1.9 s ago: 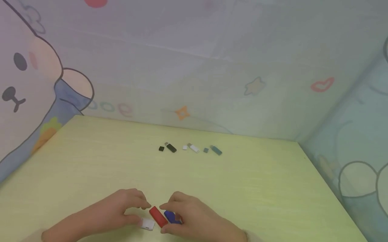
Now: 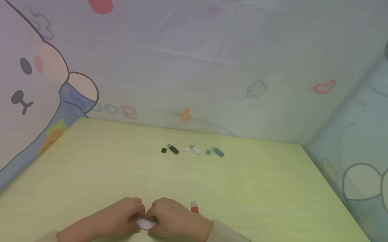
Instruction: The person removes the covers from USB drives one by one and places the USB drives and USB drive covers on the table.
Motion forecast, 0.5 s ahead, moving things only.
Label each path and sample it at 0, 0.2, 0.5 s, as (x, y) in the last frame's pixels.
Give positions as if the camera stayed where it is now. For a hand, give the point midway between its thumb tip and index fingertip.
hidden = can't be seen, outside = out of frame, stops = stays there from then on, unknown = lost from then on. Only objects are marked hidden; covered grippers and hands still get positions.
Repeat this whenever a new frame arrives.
white USB drive: (149, 225) (149, 224) (154, 217)
left hand: (144, 221) (145, 221) (147, 213)
right hand: (150, 221) (151, 220) (156, 214)

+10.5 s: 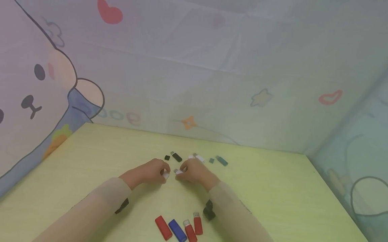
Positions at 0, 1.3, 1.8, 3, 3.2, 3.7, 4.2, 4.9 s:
red capped USB drive: (164, 227) (164, 227) (164, 227) (164, 227) (164, 227) (164, 225) (166, 225) (169, 218)
left hand: (167, 173) (167, 178) (172, 196) (166, 214) (164, 215) (163, 215) (163, 216) (166, 211)
right hand: (179, 171) (190, 184) (188, 202) (171, 220) (169, 221) (168, 225) (168, 226) (172, 217)

